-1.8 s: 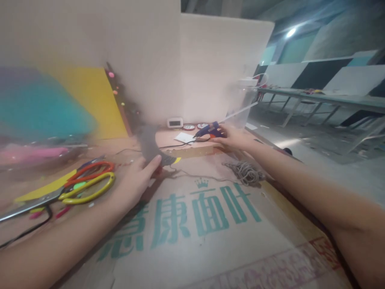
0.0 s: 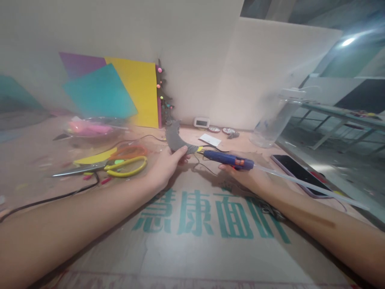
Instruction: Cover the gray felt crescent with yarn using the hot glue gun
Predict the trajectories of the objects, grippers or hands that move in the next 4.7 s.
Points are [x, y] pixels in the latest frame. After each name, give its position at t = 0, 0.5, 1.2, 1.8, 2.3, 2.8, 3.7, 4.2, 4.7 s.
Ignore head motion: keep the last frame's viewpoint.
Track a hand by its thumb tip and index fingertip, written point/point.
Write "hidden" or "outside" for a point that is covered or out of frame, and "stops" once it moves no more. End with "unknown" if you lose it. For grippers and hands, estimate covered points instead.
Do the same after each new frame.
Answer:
blue hot glue gun: [228, 160] [227, 160] [227, 160] [228, 158] [229, 157] [231, 153] [249, 135] [241, 138] [236, 137]
left hand: [188, 146]/[187, 151] [189, 146]/[187, 151] [190, 146]/[187, 152] [189, 147]/[187, 152] [190, 147]/[187, 152] [190, 147]/[187, 152] [194, 150]/[189, 155] [195, 152]/[189, 156] [197, 152]/[191, 157]
right hand: [218, 163]/[219, 160] [216, 164]/[217, 160] [216, 163]/[221, 164] [217, 162]/[220, 159] [218, 161]/[227, 164] [223, 157]/[224, 154] [245, 139]/[248, 137] [244, 144]/[242, 139] [247, 146]/[246, 142]

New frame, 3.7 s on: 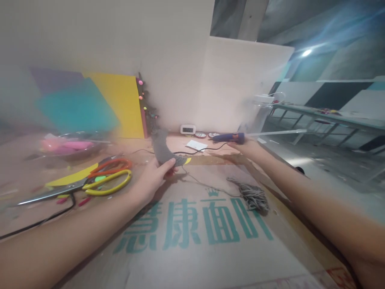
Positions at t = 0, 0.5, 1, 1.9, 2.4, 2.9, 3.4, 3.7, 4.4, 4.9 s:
gray yarn-wrapped crescent: [161, 150] [164, 151] [164, 151] [163, 151] [160, 149] [167, 152] [165, 155] [164, 155] [165, 157] [169, 156]
blue hot glue gun: [230, 138] [225, 142] [221, 141] stops
left hand: [178, 159]/[174, 163] [179, 160]/[175, 165] [180, 160]/[176, 165] [174, 156]/[178, 167] [172, 155]/[171, 165] [175, 157]/[172, 164] [180, 163]/[180, 169] [180, 164]/[180, 172] [181, 167]/[181, 173] [183, 166]/[183, 166]
right hand: [228, 142]/[231, 140] [228, 147]/[226, 142] [231, 148]/[230, 144] [205, 173]/[207, 181] [247, 146]/[254, 150] [208, 171]/[208, 167] [197, 176]/[195, 164] [194, 183]/[190, 179] [202, 166]/[201, 170] [200, 169]/[195, 159]

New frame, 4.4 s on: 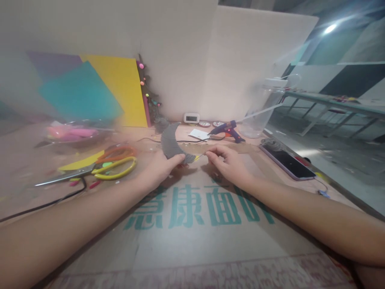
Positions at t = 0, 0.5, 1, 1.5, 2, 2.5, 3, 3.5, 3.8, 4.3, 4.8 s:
gray yarn-wrapped crescent: [170, 144] [173, 144] [174, 143] [170, 143] [175, 146] [175, 146] [174, 146] [178, 144] [184, 151] [181, 147] [180, 146]
left hand: [185, 154]/[185, 160] [187, 153]/[188, 154] [189, 153]/[188, 155] [189, 157]/[189, 160] [190, 161]/[190, 164] [191, 163]/[192, 165] [191, 160]/[192, 161] [189, 152]/[182, 141] [193, 164]/[186, 141] [196, 165]/[193, 156] [195, 168]/[193, 161]
right hand: [207, 154]/[205, 158] [204, 157]/[199, 147] [202, 157]/[201, 163] [200, 163]/[202, 168] [204, 161]/[203, 163] [205, 158]/[204, 161] [210, 152]/[206, 152] [204, 158]/[206, 166] [204, 158]/[206, 166] [202, 162]/[203, 169] [202, 164]/[203, 172]

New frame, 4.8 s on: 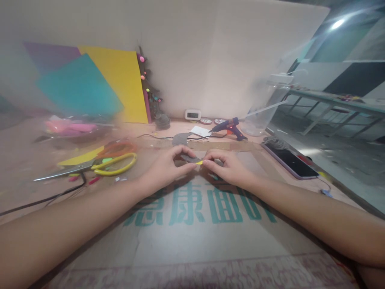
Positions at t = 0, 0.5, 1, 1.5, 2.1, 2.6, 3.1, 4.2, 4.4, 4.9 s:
gray yarn-wrapped crescent: [181, 143] [180, 143] [180, 142] [183, 139] [184, 136] [188, 139] [175, 147] [184, 142] [180, 139] [180, 141]
left hand: [196, 165]/[194, 158] [195, 165]/[194, 159] [195, 162]/[194, 155] [190, 157]/[191, 146] [190, 158]/[191, 147] [192, 153]/[182, 131] [192, 155]/[190, 148] [197, 162]/[189, 170] [193, 158]/[187, 166] [193, 160]/[187, 169]
right hand: [203, 162]/[204, 169] [203, 162]/[205, 170] [203, 161]/[204, 168] [209, 154]/[208, 156] [202, 162]/[201, 163] [204, 159]/[202, 161] [201, 170]/[200, 171] [200, 162]/[201, 166] [198, 168]/[199, 171] [202, 160]/[202, 165]

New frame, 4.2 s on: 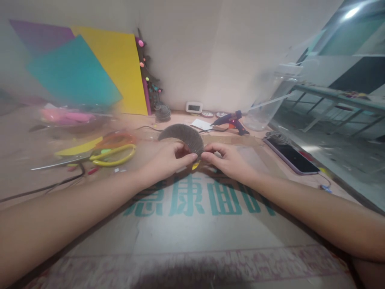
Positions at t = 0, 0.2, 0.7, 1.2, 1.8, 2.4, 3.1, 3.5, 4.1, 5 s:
gray yarn-wrapped crescent: [185, 134] [181, 131] [181, 133] [179, 133] [180, 133] [172, 129] [167, 127] stops
blue hot glue gun: [231, 119] [231, 119] [231, 119] [231, 119] [230, 121] [240, 116] [220, 141] [217, 147] stops
left hand: [198, 155]/[190, 163] [194, 151]/[187, 159] [194, 153]/[188, 162] [193, 148]/[185, 156] [193, 149]/[186, 156] [188, 141]/[184, 150] [182, 136]/[180, 144] stops
right hand: [201, 155]/[201, 160] [199, 161]/[199, 164] [203, 153]/[203, 158] [236, 120]/[242, 129] [236, 131]/[238, 124] [231, 123]/[233, 128] [213, 146]/[214, 148] [211, 152]/[218, 155] [208, 155]/[217, 156] [208, 155]/[219, 157]

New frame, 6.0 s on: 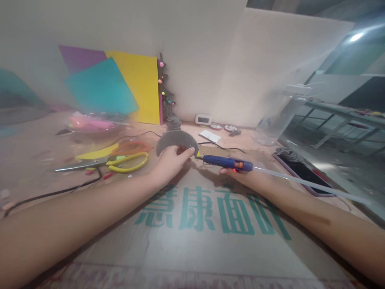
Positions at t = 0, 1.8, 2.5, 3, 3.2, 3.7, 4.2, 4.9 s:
blue hot glue gun: [227, 163] [229, 160] [230, 159] [230, 158] [233, 153] [246, 131] [237, 133] [234, 132]
right hand: [219, 168]/[228, 169] [221, 165]/[228, 167] [221, 163]/[227, 165] [221, 162]/[226, 164] [226, 155]/[228, 156] [244, 136]/[247, 137] [245, 142]/[243, 136] [244, 142]/[244, 138]

